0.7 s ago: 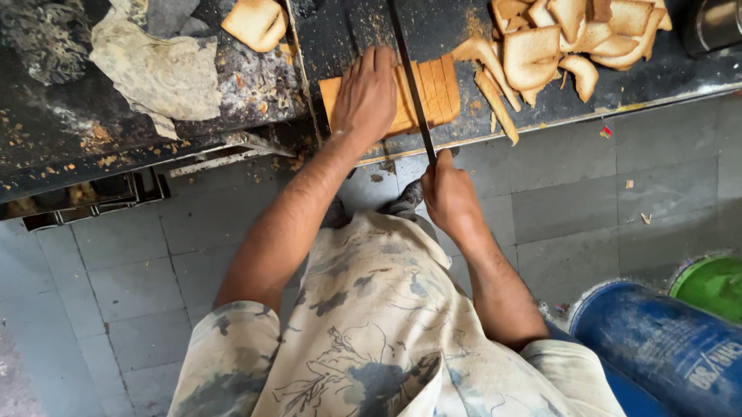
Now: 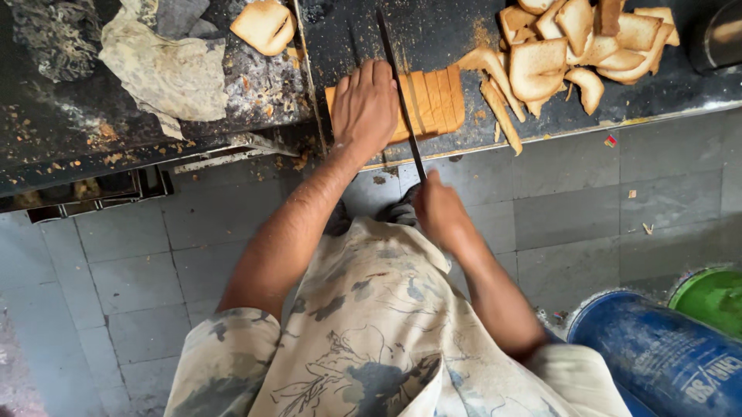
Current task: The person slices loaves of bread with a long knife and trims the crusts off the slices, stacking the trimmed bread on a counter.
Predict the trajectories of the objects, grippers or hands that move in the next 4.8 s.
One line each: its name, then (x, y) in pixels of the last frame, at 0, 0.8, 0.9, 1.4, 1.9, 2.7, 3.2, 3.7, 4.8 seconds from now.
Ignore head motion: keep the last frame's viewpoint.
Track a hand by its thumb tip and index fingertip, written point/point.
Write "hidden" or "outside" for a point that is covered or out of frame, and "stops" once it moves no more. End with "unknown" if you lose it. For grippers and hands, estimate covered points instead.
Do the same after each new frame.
long bread knife: (403, 107) (403, 156) (400, 153) (396, 95) (386, 71) (400, 156) (390, 96) (383, 70) (403, 86)
left hand: (392, 83)/(385, 77) (393, 79)/(388, 77) (394, 80)/(387, 77) (382, 85)/(378, 74) (388, 84)/(383, 79) (390, 81)/(385, 78) (376, 81)/(371, 71) (385, 82)/(380, 76) (376, 75)/(375, 67)
right hand: (419, 194)/(429, 185) (415, 219)/(425, 213) (409, 208)/(417, 202) (410, 180)/(425, 172) (396, 161)/(408, 156) (406, 212)/(418, 202) (404, 178)/(417, 173) (397, 167)/(408, 162) (418, 171)/(431, 166)

